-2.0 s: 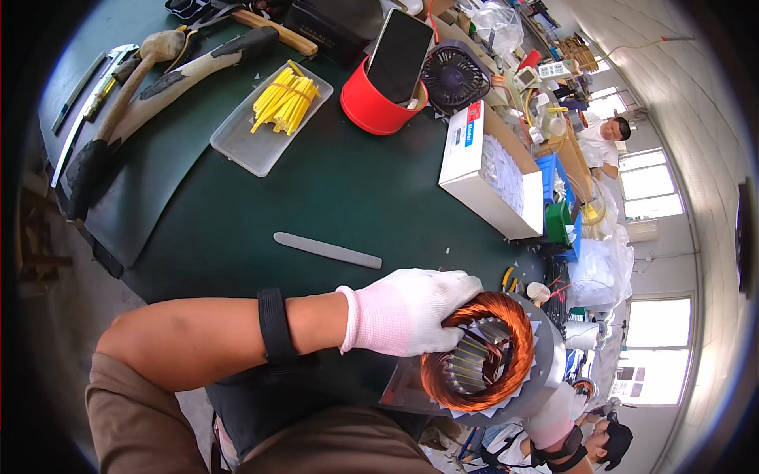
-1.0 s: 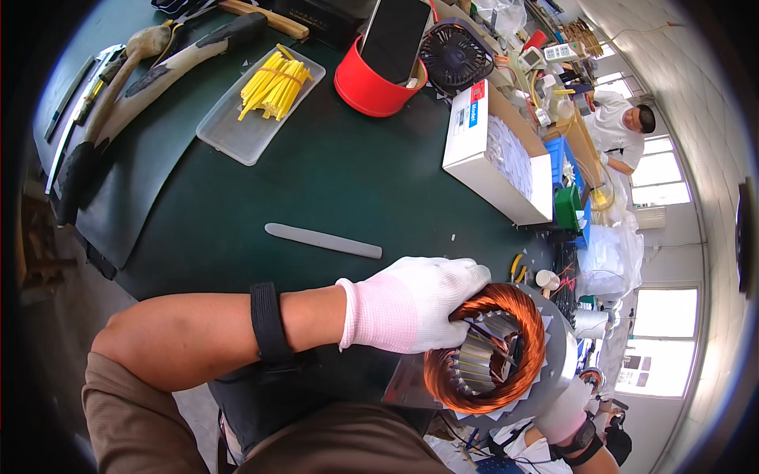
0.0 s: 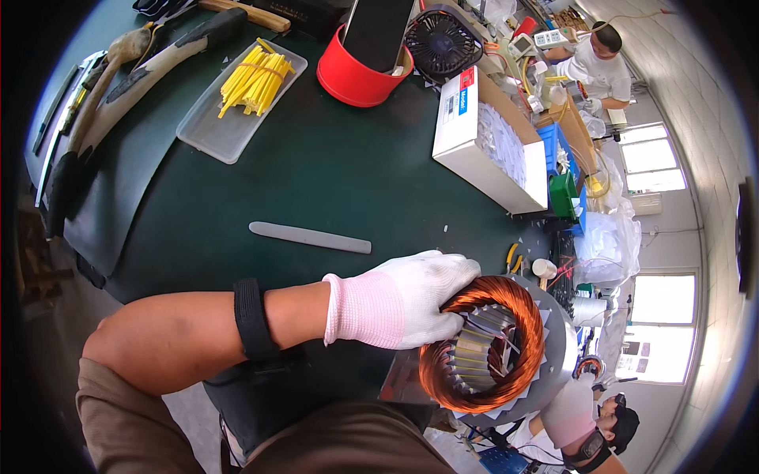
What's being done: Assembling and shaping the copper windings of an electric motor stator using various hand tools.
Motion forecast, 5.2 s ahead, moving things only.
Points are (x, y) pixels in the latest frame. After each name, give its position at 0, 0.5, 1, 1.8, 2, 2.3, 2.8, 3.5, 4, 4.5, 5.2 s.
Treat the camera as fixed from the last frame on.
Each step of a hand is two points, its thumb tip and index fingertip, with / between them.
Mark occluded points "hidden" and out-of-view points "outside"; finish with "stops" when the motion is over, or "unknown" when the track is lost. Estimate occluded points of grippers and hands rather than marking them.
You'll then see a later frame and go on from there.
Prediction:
copper-wound motor stator: (496, 347) (485, 343) (491, 358) (391, 316) (406, 310) (403, 308) hidden hidden hidden hidden hidden
thin folded steel strip: hidden hidden hidden hidden hidden hidden hidden (510, 330) (483, 261) (490, 350) (491, 340)
knife with black taped handle: hidden hidden hidden (528, 318) (528, 318) (524, 305) (546, 295) stops
left hand: (451, 321)/(469, 277) (449, 318)/(459, 287) (448, 321)/(466, 284) (380, 304)/(386, 278) (376, 285)/(372, 239) (321, 292)/(323, 238) unknown
right hand: (514, 392)/(527, 350) (504, 362)/(509, 322) (514, 356)/(513, 325) (486, 302)/(470, 309) (476, 330)/(483, 314) (504, 328)/(514, 322) (519, 321)/(520, 321) (507, 362)/(517, 353) (471, 325)/(459, 310) (499, 366)/(501, 348) (497, 363)/(493, 351)

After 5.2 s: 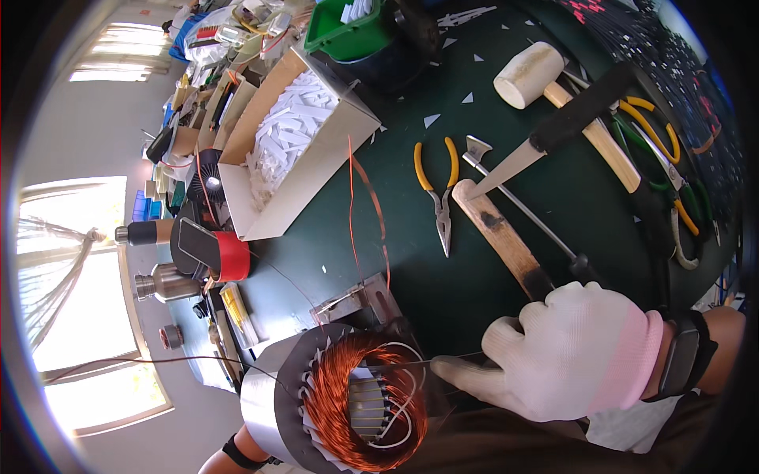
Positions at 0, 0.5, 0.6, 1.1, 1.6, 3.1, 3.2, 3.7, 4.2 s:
copper-wound motor stator: hidden hidden hidden hidden (398, 322) (447, 318) (460, 325) (429, 351) (428, 351)
thin folded steel strip: (421, 363) (370, 384) (361, 376) (367, 215) (562, 209) hidden hidden hidden hidden
black-handled T-head pressing tool: (555, 239) (555, 239) (555, 239) (555, 239) (555, 239) (578, 367) (577, 380) (320, 388) (362, 371)
right hand: (499, 371)/(459, 364) (412, 389)/(421, 356) (385, 392)/(398, 366) (533, 202)/(468, 179) (602, 242)/(600, 198) (594, 360)/(629, 341) (589, 356)/(606, 345) (389, 402)/(335, 361) (434, 374)/(364, 320)

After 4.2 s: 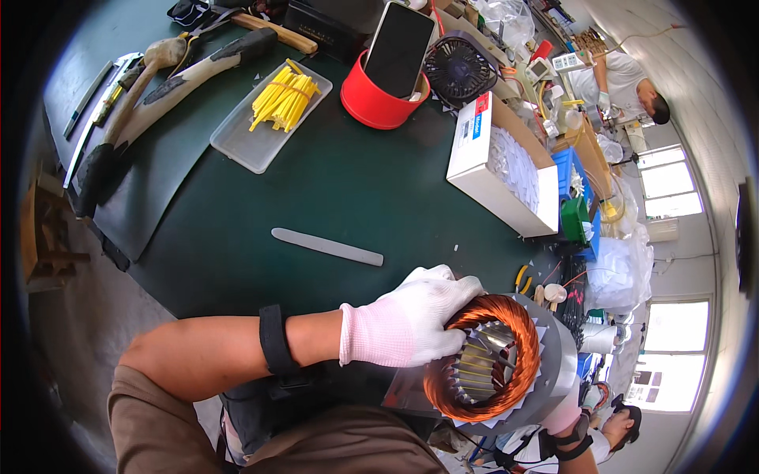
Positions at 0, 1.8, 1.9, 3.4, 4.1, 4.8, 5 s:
copper-wound motor stator: (496, 359) (492, 354) (492, 354) (439, 358) (483, 357) (496, 357) (496, 357)
black-handled T-head pressing tool: (493, 351) (487, 340) (487, 340) (529, 379) (564, 398) stops
left hand: (456, 336)/(479, 295) (450, 332)/(471, 292) (450, 332)/(471, 292) (401, 313)/(402, 289) (428, 296)/(427, 266) (296, 127)/(273, 127) (455, 462)/(476, 461)
right hand: (503, 373)/(522, 323) (523, 391)/(523, 373) (524, 391)/(524, 373) (504, 387)/(526, 387) (530, 403)/(549, 395) (503, 442)/(513, 436) (530, 458)/(512, 442)

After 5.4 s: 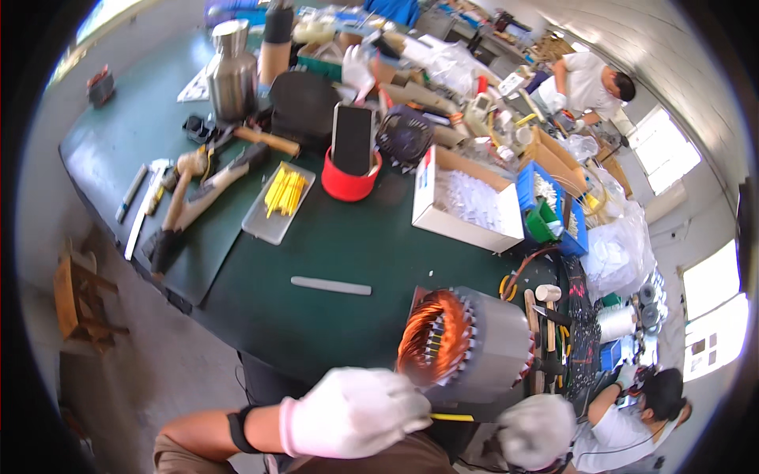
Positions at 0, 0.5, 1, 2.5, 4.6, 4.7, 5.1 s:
copper-wound motor stator: (463, 345) (501, 356) (492, 352) (462, 346) (441, 338) (441, 337) (455, 342)
black-handled T-head pressing tool: (543, 366) hidden hidden hidden (560, 336) (550, 332) (549, 370)
yellow slot wedge: (451, 417) hidden hidden (428, 325) hidden hidden hidden
yellow-handled needle-nose pliers: (508, 288) (508, 288) (508, 288) (508, 288) (508, 288) (508, 288) (500, 309)
left hand: (418, 419)/(417, 411) (420, 336)/(403, 332) (415, 346)/(408, 332) (367, 317)/(373, 306) (409, 336)/(418, 315) (404, 334)/(414, 319) (417, 341)/(415, 342)
right hand: (513, 422)/(511, 423) (535, 373)/(532, 365) (541, 370)/(537, 360) (549, 325)/(542, 311) (494, 344)/(491, 332) (498, 334)/(497, 321) (503, 317)/(509, 314)

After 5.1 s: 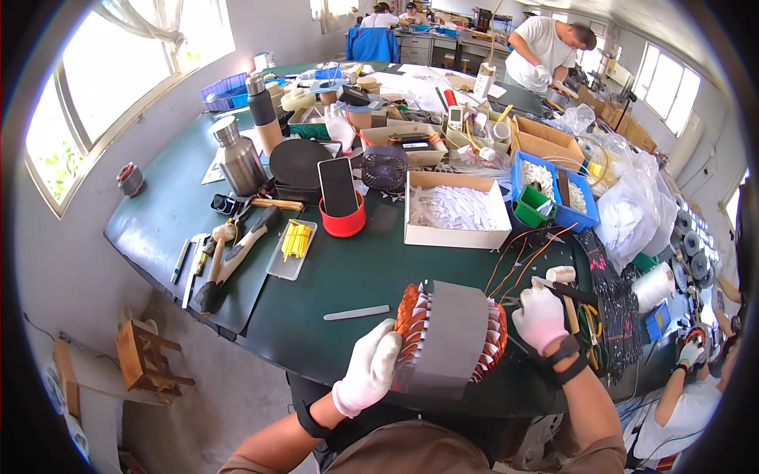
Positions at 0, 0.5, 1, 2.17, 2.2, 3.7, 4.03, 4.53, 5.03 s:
copper-wound motor stator: (448, 337) (448, 333) (446, 336) (446, 335) (446, 337) (419, 330) (444, 335) stops
yellow-handled needle-nose pliers: (512, 302) (594, 312) (441, 302) (424, 312) (426, 316) hidden (527, 330) (530, 352) (536, 360)
left hand: (395, 334)/(402, 338) (390, 337)/(401, 339) (400, 341)/(400, 353) (413, 343)/(411, 351) (412, 343)/(411, 351) (411, 346)/(414, 336) (381, 337)/(398, 324) (399, 331)/(407, 323) (381, 347)/(391, 345)
right hand: (521, 310)/(526, 306) (583, 325)/(591, 329) (475, 312)/(490, 302) (476, 333)/(482, 323) (480, 334)/(486, 324) (450, 361)/(460, 351) (538, 347)/(556, 340) (532, 368)/(550, 363) (534, 375)/(550, 372)

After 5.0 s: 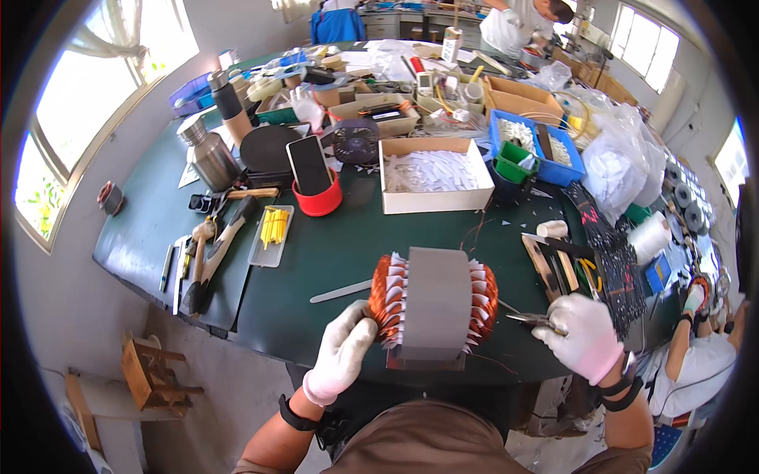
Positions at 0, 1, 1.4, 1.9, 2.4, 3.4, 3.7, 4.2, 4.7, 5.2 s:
copper-wound motor stator: (434, 303) (426, 299) (436, 298) (447, 284) stops
yellow-handled needle-nose pliers: (536, 320) (519, 331) stops
white mallet with wooden handle: (556, 239) (556, 239) (556, 239) (563, 247) (524, 269) (683, 235) (423, 336) (455, 374) (503, 328) (603, 266)
flat wooden stick with dark stain: (542, 268) (552, 274) (561, 274) (561, 274) (556, 262) (298, 354) (306, 347) (319, 328) (434, 356) (597, 249)
knife with black taped handle: (561, 245) (561, 245) (540, 244) (569, 259) (569, 259) (569, 259) (569, 259) (569, 259) (569, 259) hidden
left hand: (369, 322)/(379, 320) (345, 304)/(345, 282) (332, 313)/(346, 288) (404, 361)/(380, 349) (426, 379)/(418, 370) (311, 359)/(308, 338) (333, 363)/(318, 346) (321, 356)/(298, 346) (456, 391)/(468, 351) (407, 339)/(414, 320)
right hand: (536, 337)/(553, 331) (543, 310)/(554, 300) (569, 253)/(567, 245) (557, 275)/(559, 273) (540, 286)/(542, 281) (616, 329)/(624, 310) (458, 397)/(479, 384) (471, 418)/(488, 414) (465, 395)/(466, 368) (543, 313)/(536, 308)

